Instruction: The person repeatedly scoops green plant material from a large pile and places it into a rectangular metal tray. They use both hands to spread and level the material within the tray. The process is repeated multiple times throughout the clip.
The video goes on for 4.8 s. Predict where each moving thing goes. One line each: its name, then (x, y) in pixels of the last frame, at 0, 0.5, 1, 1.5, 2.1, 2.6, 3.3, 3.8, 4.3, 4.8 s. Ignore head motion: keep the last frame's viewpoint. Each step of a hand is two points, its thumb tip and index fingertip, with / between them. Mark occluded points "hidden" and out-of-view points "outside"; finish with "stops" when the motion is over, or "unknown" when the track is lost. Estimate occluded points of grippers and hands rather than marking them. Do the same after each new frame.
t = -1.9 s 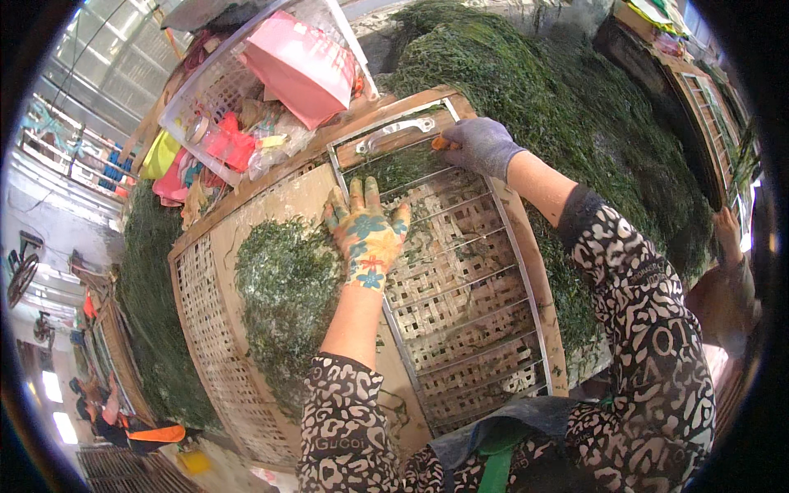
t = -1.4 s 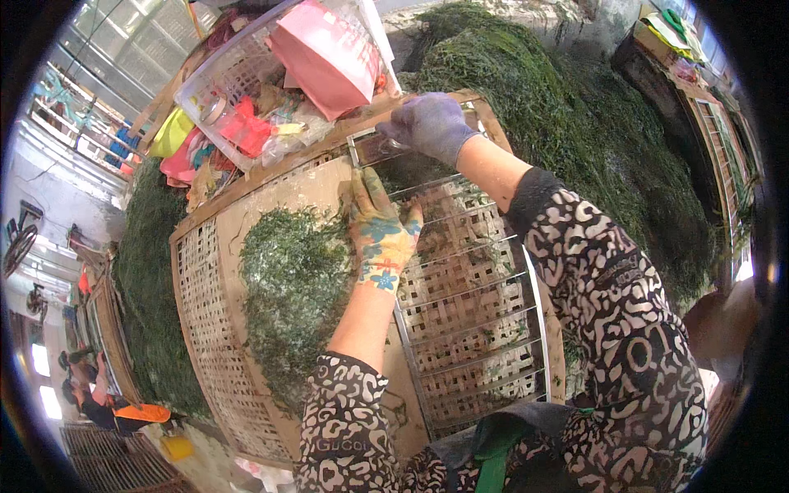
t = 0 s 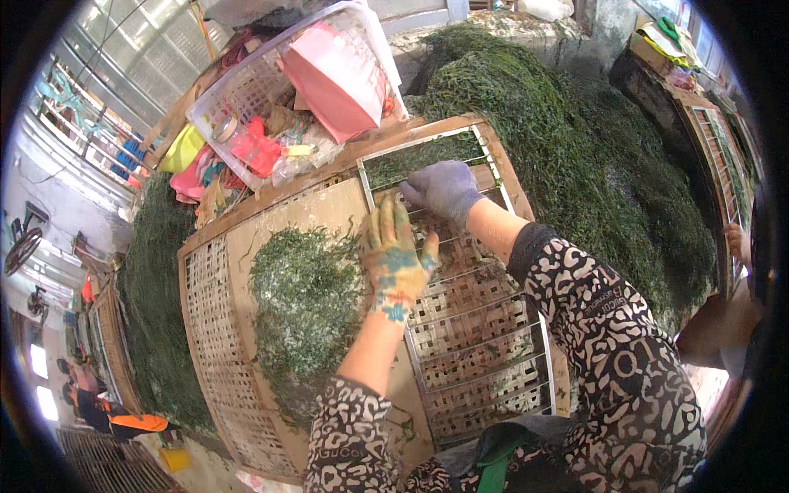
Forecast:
bunch of green seaweed strands: hidden hidden hidden hidden (574, 185) (662, 182) (602, 241) (628, 192) (712, 111) (711, 201)
left hand: (433, 244)/(400, 207) (450, 289)/(418, 257) (476, 308)/(449, 282) (464, 317)/(447, 293) (443, 320)/(432, 290) (435, 303)/(419, 277) (433, 313)/(410, 293) (448, 312)/(428, 288) (463, 296)/(438, 275) (628, 239)/(590, 175)
right hand: (404, 189)/(417, 189) (463, 236)/(468, 201) (516, 235)/(525, 198) (567, 201)/(583, 176) (585, 218)/(582, 189) (689, 224)/(688, 183) (589, 294)/(598, 282) (632, 204)/(633, 188) unknown

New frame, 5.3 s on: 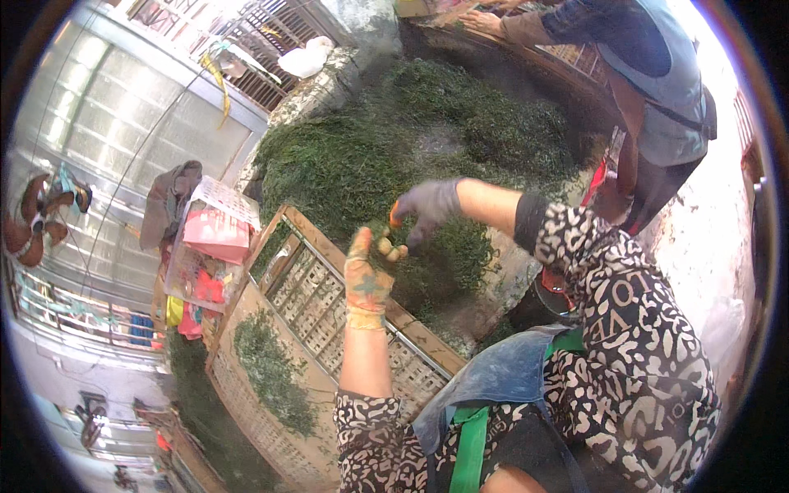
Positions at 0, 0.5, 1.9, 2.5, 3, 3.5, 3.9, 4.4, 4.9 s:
bunch of green seaweed strands: (401, 240) (303, 171) (397, 262) (372, 287) (352, 325) (374, 354) (289, 279) (289, 291) (297, 282)
left hand: (359, 229)/(376, 225) (149, 139)/(174, 100) (361, 251)/(376, 238) (365, 278)/(373, 267) (308, 321)/(316, 326) (384, 392)/(390, 393) (274, 307)/(274, 300) (271, 309)/(273, 305) (321, 283)/(293, 281)
right hand: (412, 244)/(399, 226) (431, 217)/(424, 198) (417, 281)/(412, 258) (458, 313)/(459, 311) (499, 229)/(499, 235) (351, 331)/(348, 337) (294, 237)/(297, 239) (301, 277)/(298, 271) (310, 257)/(307, 252)

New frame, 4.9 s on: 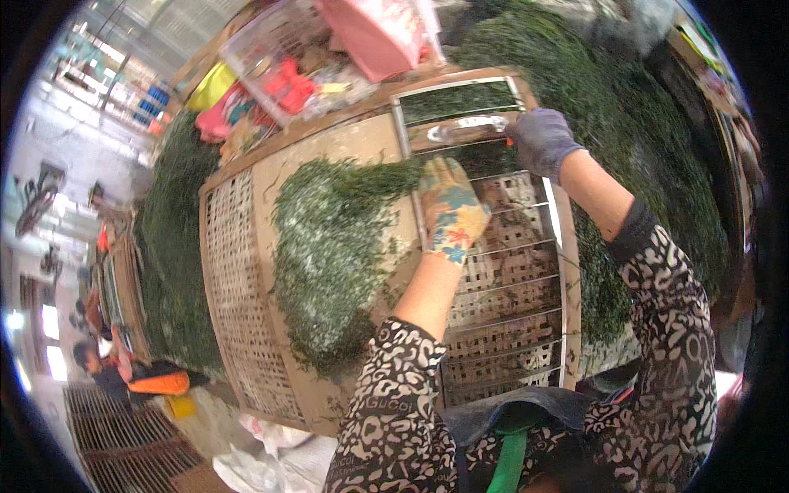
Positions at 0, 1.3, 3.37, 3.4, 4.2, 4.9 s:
bunch of green seaweed strands: (450, 164) (449, 165) (469, 167) (466, 162) (461, 164) (473, 162)
left hand: (488, 193)/(446, 159) (474, 196)/(457, 168) (466, 192)/(439, 161) (465, 192)/(435, 161) (523, 181)/(513, 159) (444, 200)/(414, 170)
right hand: (512, 156)/(504, 144) (498, 159)/(494, 150) (479, 171)/(466, 157) (492, 165)/(479, 153) (524, 152)/(525, 148) (531, 170)/(536, 155)

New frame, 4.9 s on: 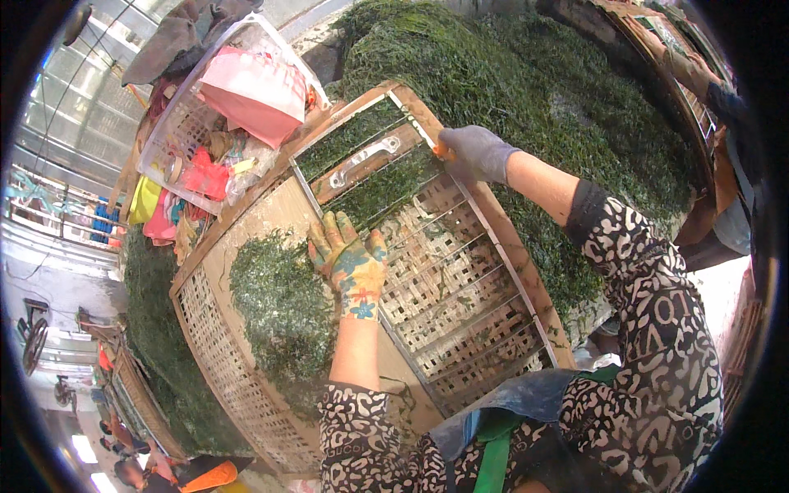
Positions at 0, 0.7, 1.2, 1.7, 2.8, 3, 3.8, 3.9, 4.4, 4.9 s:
bunch of green seaweed strands: (380, 192) (365, 202) stops
left hand: (372, 235)/(336, 217) (378, 234)/(337, 215) (271, 238)/(257, 239) (309, 215)/(304, 212) (206, 219)/(206, 220) (200, 236)/(200, 235) (269, 190)/(265, 188) (275, 161)/(271, 160) (317, 243)/(309, 220) (377, 232)/(342, 211)
right hand: (443, 173)/(445, 155) (388, 196)/(390, 188) (402, 186)/(401, 177) (401, 186)/(400, 177) (399, 187)/(400, 179) (399, 187)/(400, 178) (400, 187)/(399, 177) (400, 186)/(399, 176) (399, 185)/(401, 177) (420, 191)/(407, 178)

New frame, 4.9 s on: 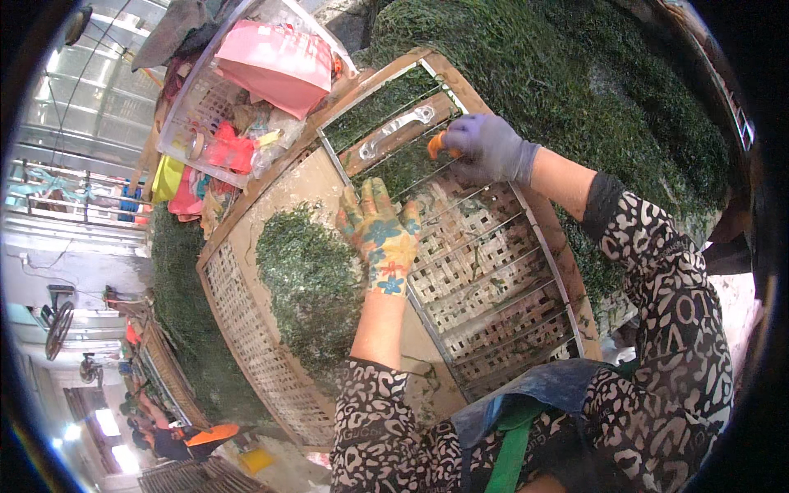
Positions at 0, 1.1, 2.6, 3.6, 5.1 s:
wooden press block with metal handle: (396, 133) (408, 169) (415, 161) stops
bunch of green seaweed strands: hidden hidden hidden (643, 220) (715, 213)
left hand: (409, 205)/(372, 183) (399, 201)/(384, 181) (452, 247)/(418, 231) (677, 198)/(677, 206) (728, 101)/(708, 93)
right hand: (455, 164)/(441, 150) (404, 164)/(408, 150) unknown

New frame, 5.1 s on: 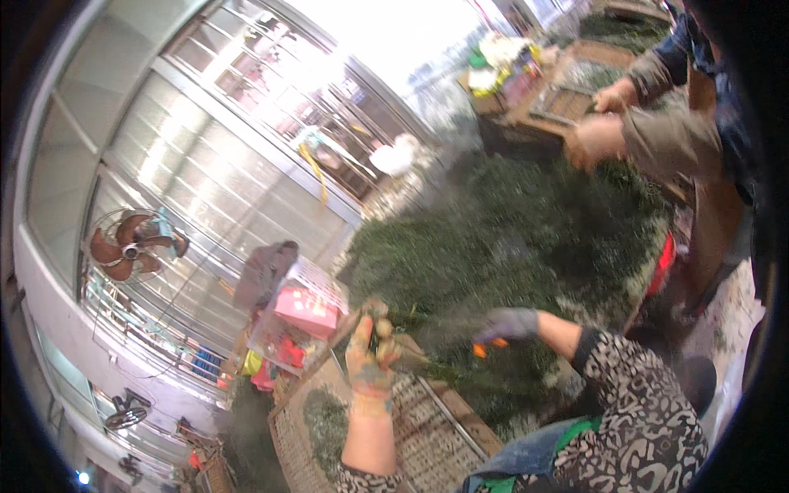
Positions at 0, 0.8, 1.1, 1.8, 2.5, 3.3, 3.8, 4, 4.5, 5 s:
bunch of green seaweed strands: (425, 345) (475, 362) (405, 335) (466, 365) (424, 392) (388, 399) (379, 378) (372, 384) (365, 392) (371, 385)
left hand: (360, 318)/(378, 309) (445, 339)/(446, 352) (323, 312)/(333, 315) (385, 335)/(395, 337) (391, 384)/(405, 384) (371, 422)/(374, 410) (370, 393)/(367, 385) (342, 396)/(340, 388) (413, 381)/(394, 373) (416, 379)/(397, 373)
right hand: (477, 343)/(483, 348) (487, 367)/(488, 354) (545, 336)/(548, 332) (538, 394)/(541, 395) (546, 298)/(553, 299) (401, 354)/(400, 349) (389, 366)/(387, 358) (392, 375)/(391, 369) (350, 392)/(348, 386) (316, 394)/(309, 389)

